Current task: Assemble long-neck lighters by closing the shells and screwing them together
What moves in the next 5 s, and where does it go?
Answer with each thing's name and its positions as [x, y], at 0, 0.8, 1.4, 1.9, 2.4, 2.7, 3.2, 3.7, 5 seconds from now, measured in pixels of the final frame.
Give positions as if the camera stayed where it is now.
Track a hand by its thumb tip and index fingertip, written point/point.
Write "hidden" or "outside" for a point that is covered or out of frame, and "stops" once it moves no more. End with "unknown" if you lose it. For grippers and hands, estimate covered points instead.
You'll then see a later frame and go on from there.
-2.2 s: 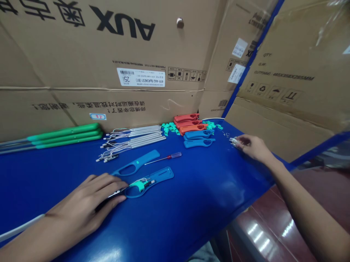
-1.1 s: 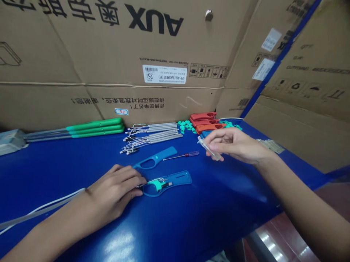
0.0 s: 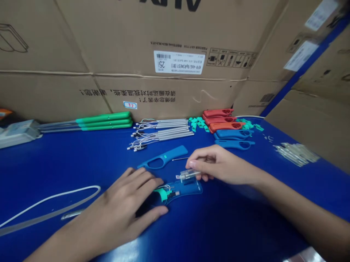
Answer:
clear lighter fuel tank: [189, 174] [185, 189] [186, 191] [184, 192] [183, 195] [181, 196] [184, 199] stops
blue lighter body with green trigger and metal neck: [168, 193] [162, 211] [161, 209] [164, 208] [165, 207] [165, 209] [165, 210] [164, 210] [159, 212]
left hand: [159, 210]/[163, 187] [164, 222]/[169, 202] [165, 217]/[172, 205] [161, 203]/[169, 203] [160, 203]/[170, 200] [163, 205]/[171, 202] [163, 206]/[172, 206] [163, 206]/[170, 206] [160, 215]/[168, 212]
right hand: [186, 167]/[189, 174] [183, 191]/[182, 195] [185, 190]/[184, 198] [185, 191]/[183, 198] [184, 195]/[178, 195] [182, 196]/[178, 198] [183, 210]/[178, 199] [188, 204]/[180, 203] [190, 205]/[181, 203]

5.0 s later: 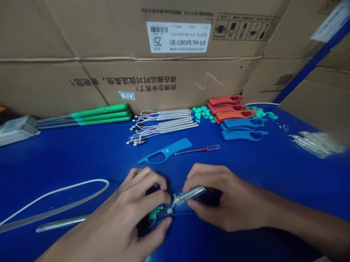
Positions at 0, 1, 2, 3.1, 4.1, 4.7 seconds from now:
left hand: [163, 214]/[171, 211] [158, 209]/[169, 210] [158, 206]/[170, 206] [160, 204]/[170, 204] [160, 201]/[169, 206] [161, 202]/[170, 208]
right hand: [195, 204]/[185, 202] [195, 205]/[185, 202] [190, 205]/[178, 203] stops

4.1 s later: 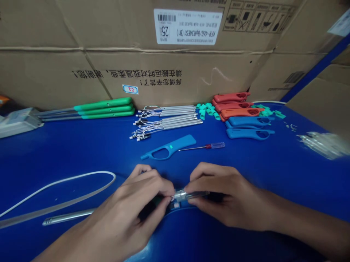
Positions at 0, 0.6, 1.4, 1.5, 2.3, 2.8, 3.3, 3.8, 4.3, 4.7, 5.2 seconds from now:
left hand: [164, 196]/[173, 202] [164, 198]/[173, 204] [166, 196]/[171, 202] [166, 196]/[172, 203] [166, 198]/[173, 204] [166, 198]/[173, 204] [166, 199]/[174, 206] [164, 201]/[172, 199] [167, 199]/[173, 206] [164, 200]/[170, 208] [165, 208]/[171, 205]
right hand: [196, 200]/[183, 198] [194, 201]/[182, 199] [194, 199]/[182, 196] [193, 199]/[182, 196] [192, 200]/[180, 196] [192, 203]/[180, 198] [191, 201]/[179, 197] [190, 203]/[183, 197] [189, 203]/[181, 196] [189, 205]/[180, 199] [193, 202]/[181, 200]

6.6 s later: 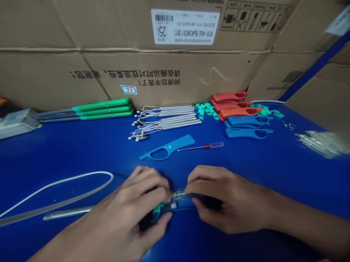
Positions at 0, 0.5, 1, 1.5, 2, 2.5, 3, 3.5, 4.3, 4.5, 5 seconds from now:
blue lighter body with green trigger and metal neck: [164, 207] [162, 205] [161, 205] [163, 203] [162, 201] stops
left hand: [166, 207]/[173, 208] [166, 206]/[181, 194] [166, 205]/[184, 192] [166, 203]/[183, 193] [166, 202]/[183, 189] [168, 202]/[183, 190] [166, 206]/[178, 190] [166, 205]/[176, 189] stops
right hand: [200, 202]/[185, 204] [197, 195]/[187, 202] [196, 191]/[185, 197] [195, 187]/[192, 186] [194, 182]/[192, 186] [194, 189]/[194, 186] stops

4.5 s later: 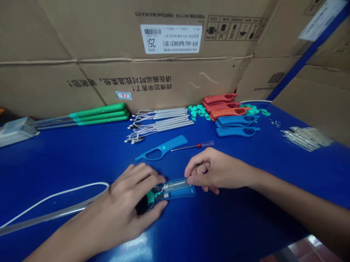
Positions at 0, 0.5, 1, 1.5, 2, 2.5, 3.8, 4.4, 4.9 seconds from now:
clear lighter fuel tank: [178, 185] [178, 184] [177, 184] [178, 184] [177, 182] [181, 179] [184, 176] stops
blue lighter body with green trigger and metal neck: [156, 196] [156, 196] [155, 196] [156, 196] [156, 195] [160, 190] [166, 184] stops
left hand: [160, 199]/[167, 185] [161, 199]/[168, 185] [160, 198]/[163, 190] [160, 198]/[164, 195] [161, 202]/[160, 190] [154, 203]/[154, 187] [159, 196]/[160, 182] [159, 194]/[159, 182] [158, 193]/[157, 180]
right hand: [188, 184]/[187, 182] [187, 183]/[187, 182] [187, 182]/[187, 182] [189, 182]/[187, 182] [187, 176]/[188, 177] [188, 199]/[181, 180] [187, 187]/[179, 179] stops

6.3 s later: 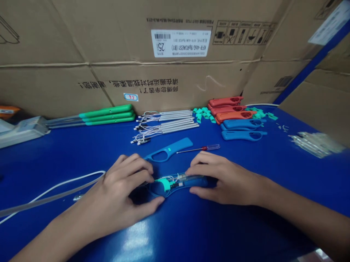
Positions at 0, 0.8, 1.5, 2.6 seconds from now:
left hand: [159, 194]/[152, 186] [160, 195]/[154, 185] [146, 165]/[143, 163] [138, 158]/[144, 155]
right hand: [194, 189]/[185, 179] [192, 191]/[183, 180] [198, 158]/[193, 155] [202, 151]/[196, 129]

